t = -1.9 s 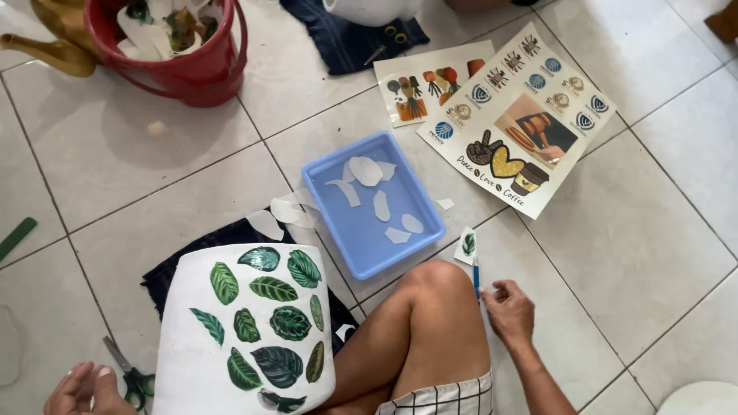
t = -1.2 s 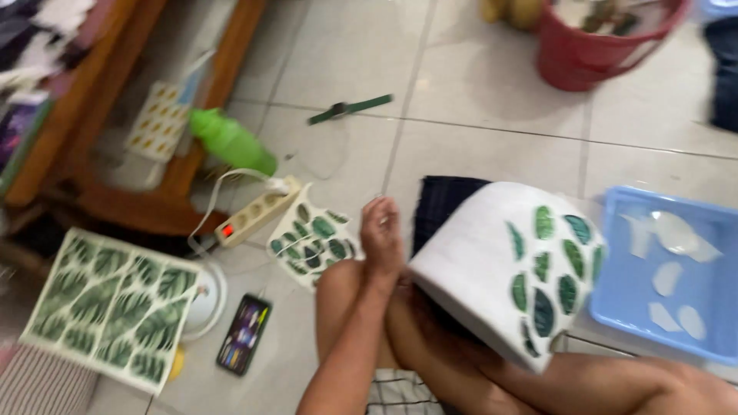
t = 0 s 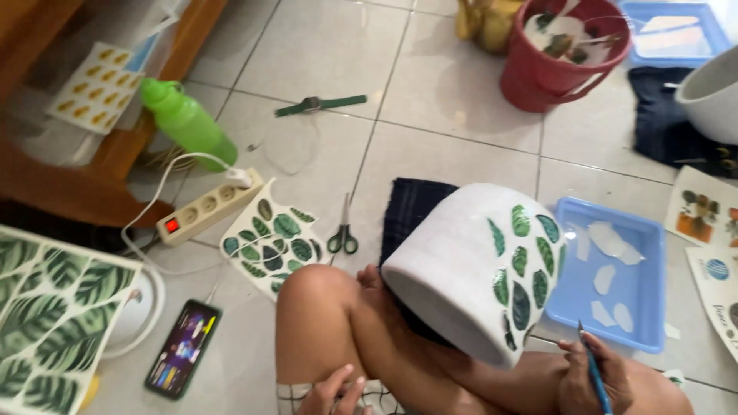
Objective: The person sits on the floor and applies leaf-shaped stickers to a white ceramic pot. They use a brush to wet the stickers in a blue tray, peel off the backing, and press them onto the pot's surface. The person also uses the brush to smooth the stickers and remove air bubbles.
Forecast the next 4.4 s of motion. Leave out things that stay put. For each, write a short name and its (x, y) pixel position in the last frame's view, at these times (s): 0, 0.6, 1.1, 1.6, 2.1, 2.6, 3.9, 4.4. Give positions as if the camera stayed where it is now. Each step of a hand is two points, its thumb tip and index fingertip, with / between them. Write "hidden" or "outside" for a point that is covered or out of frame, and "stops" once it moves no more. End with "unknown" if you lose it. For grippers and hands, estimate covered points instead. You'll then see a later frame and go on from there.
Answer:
white ceramic pot with leaf stickers: (475, 271) (489, 272) (488, 276) (497, 258) (506, 256) (495, 246) (510, 261) (514, 265)
blue-handled craft knife: (596, 375) (614, 388) (618, 392) (625, 400) (600, 414) (570, 374) (545, 402) (520, 360)
left hand: (372, 399)/(362, 379) (446, 270)/(477, 252) (445, 260)/(474, 254) (437, 274)/(481, 253) (467, 286)/(509, 264) (431, 209)/(431, 188) (474, 178)/(479, 184) (471, 182)/(476, 197)
right hand: (580, 345)/(586, 337) (599, 353)/(607, 343) (609, 358)/(611, 342) (624, 363)/(623, 348) (595, 375)/(600, 356) (557, 345)/(569, 308) (502, 385)/(527, 398) (499, 322)/(524, 343)

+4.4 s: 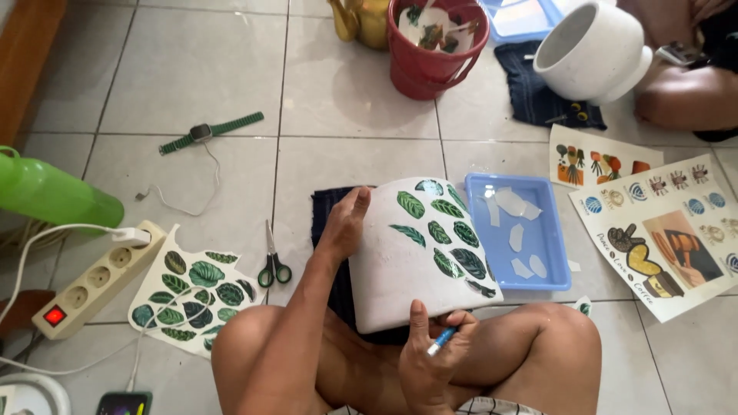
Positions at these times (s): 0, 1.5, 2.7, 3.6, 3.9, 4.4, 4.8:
white ceramic pot with leaf stickers: (422, 254) (410, 260) (400, 255) (383, 235) (379, 230) (383, 236) (386, 236)
blue-handled craft knife: (444, 339) (474, 335) hidden (446, 148) (454, 170) (475, 204) (469, 213)
left hand: (365, 188)/(376, 198) (359, 201)/(358, 208) (384, 175)/(387, 182) (421, 247)/(411, 226) (413, 242)/(403, 225) (422, 249)/(409, 229) (424, 249)/(417, 233)
right hand: (419, 310)/(444, 323) (454, 298)/(471, 322) unknown

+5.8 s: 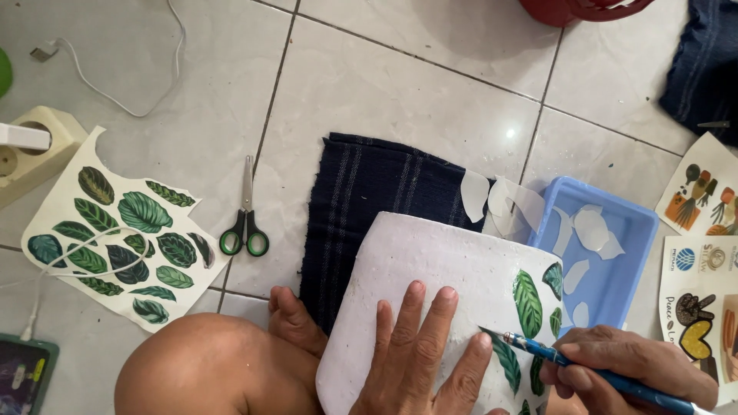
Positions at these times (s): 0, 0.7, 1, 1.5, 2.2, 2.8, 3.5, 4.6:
blue-handled craft knife: (600, 376) (585, 383) (586, 382) (584, 379) (585, 378) (587, 377) (593, 368) (589, 350)
right hand: (563, 373)/(563, 354) (574, 400)/(559, 367) (575, 395)/(560, 368) (574, 390)/(560, 369) (573, 385)/(561, 371) (574, 380)/(559, 374) (569, 368)/(566, 344) (537, 350)/(542, 333)

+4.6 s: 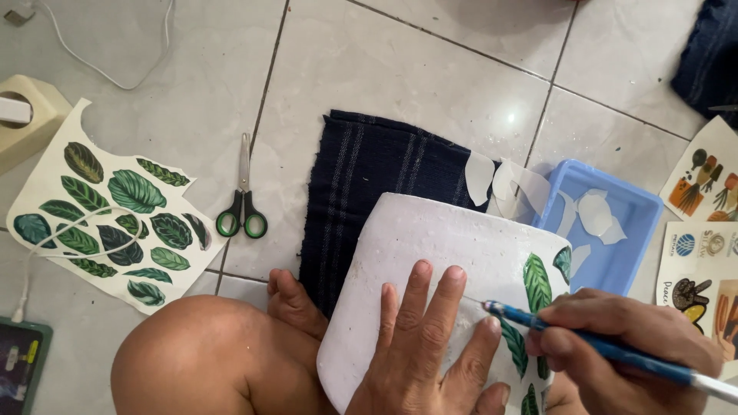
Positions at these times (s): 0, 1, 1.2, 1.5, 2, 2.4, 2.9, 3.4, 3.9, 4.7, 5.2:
blue-handled craft knife: (605, 347) (603, 370) (603, 371) (602, 369) (602, 368) (598, 369) (597, 371) (595, 381) stops
left hand: (509, 383)/(500, 333) (507, 388)/(496, 316) (508, 391)/(495, 315) (507, 390)/(494, 313) (507, 387)/(494, 312) (505, 385)/(491, 309) stops
right hand: (550, 346)/(555, 328) (586, 380)/(575, 344) (584, 380)/(575, 342) (578, 371)/(575, 341) (565, 363)/(573, 341) (573, 375)/(568, 344) (574, 376)/(572, 345) (587, 387)/(569, 359) (587, 386)/(566, 361) (587, 358)/(558, 367) (590, 371)/(565, 375)

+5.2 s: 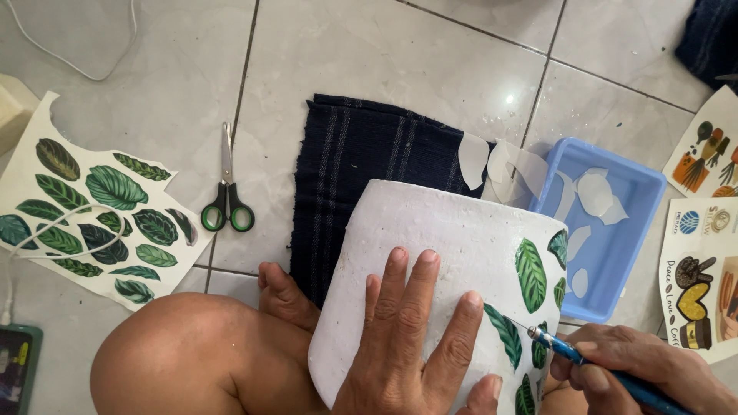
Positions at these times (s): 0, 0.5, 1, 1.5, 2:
blue-handled craft knife: (600, 372) (602, 380) (597, 387) (594, 392) (589, 396)
right hand: (594, 358)/(568, 362) (595, 392)/(580, 350) (588, 384)/(589, 358) (587, 383)/(587, 365) (580, 390)/(581, 368)

